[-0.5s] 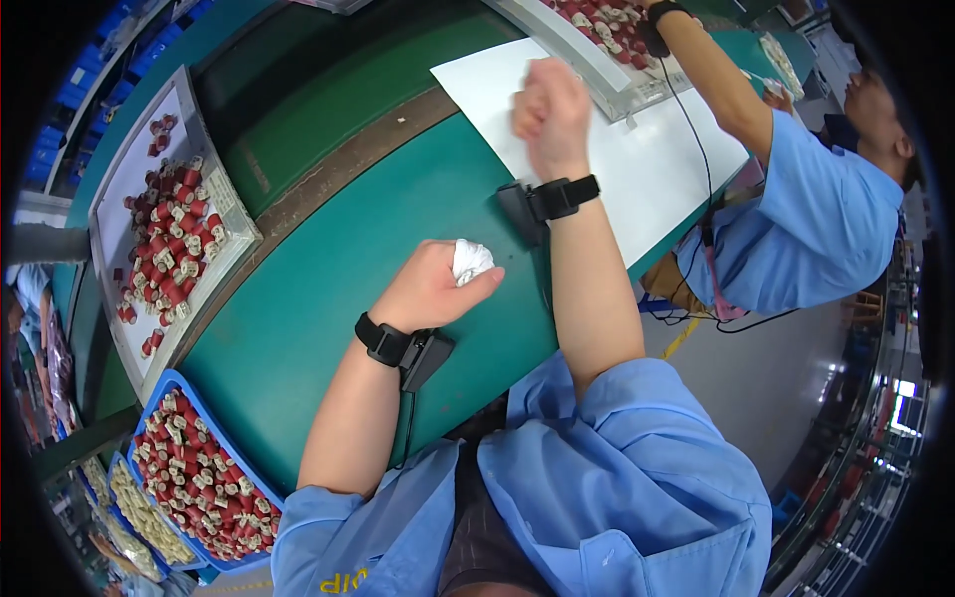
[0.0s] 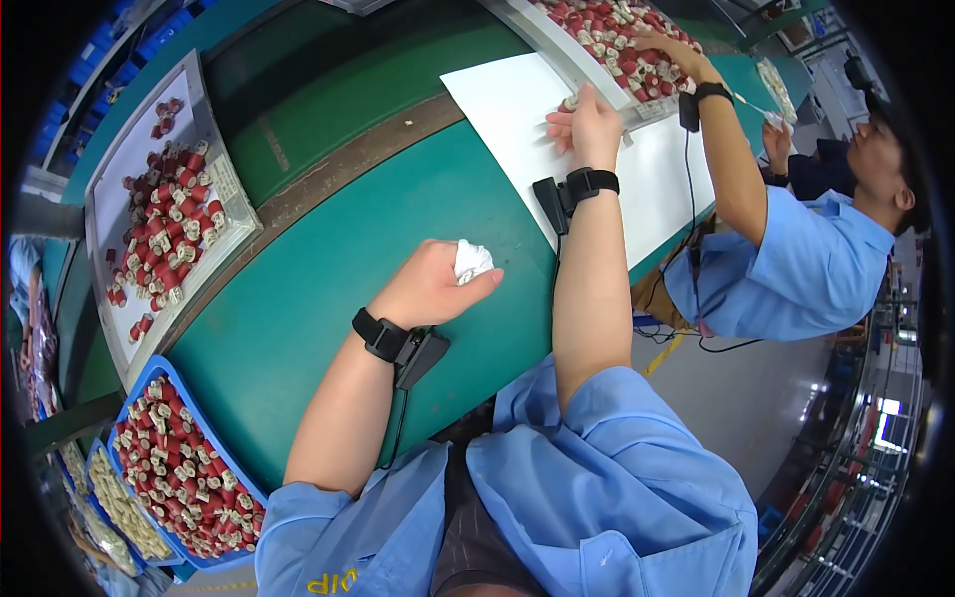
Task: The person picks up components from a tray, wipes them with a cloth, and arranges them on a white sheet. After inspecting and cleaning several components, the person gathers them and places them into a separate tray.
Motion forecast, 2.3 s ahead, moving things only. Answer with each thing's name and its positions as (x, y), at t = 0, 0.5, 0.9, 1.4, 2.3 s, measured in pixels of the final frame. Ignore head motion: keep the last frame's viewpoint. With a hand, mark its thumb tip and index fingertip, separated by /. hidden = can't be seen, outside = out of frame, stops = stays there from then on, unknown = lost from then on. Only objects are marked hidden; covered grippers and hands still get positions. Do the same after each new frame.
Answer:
red and cream cylindrical component: (570, 103) (486, 103) (405, 162) stops
crumpled white cloth: (473, 261) (481, 253) (495, 254) (493, 243) (496, 244)
left hand: (496, 277)/(478, 284) (501, 271)/(482, 275) (508, 274)/(492, 273) stops
right hand: (580, 84)/(569, 98) (508, 69)/(466, 98) (392, 129)/(392, 167) (396, 123)/(396, 156) (391, 138)/(402, 156)

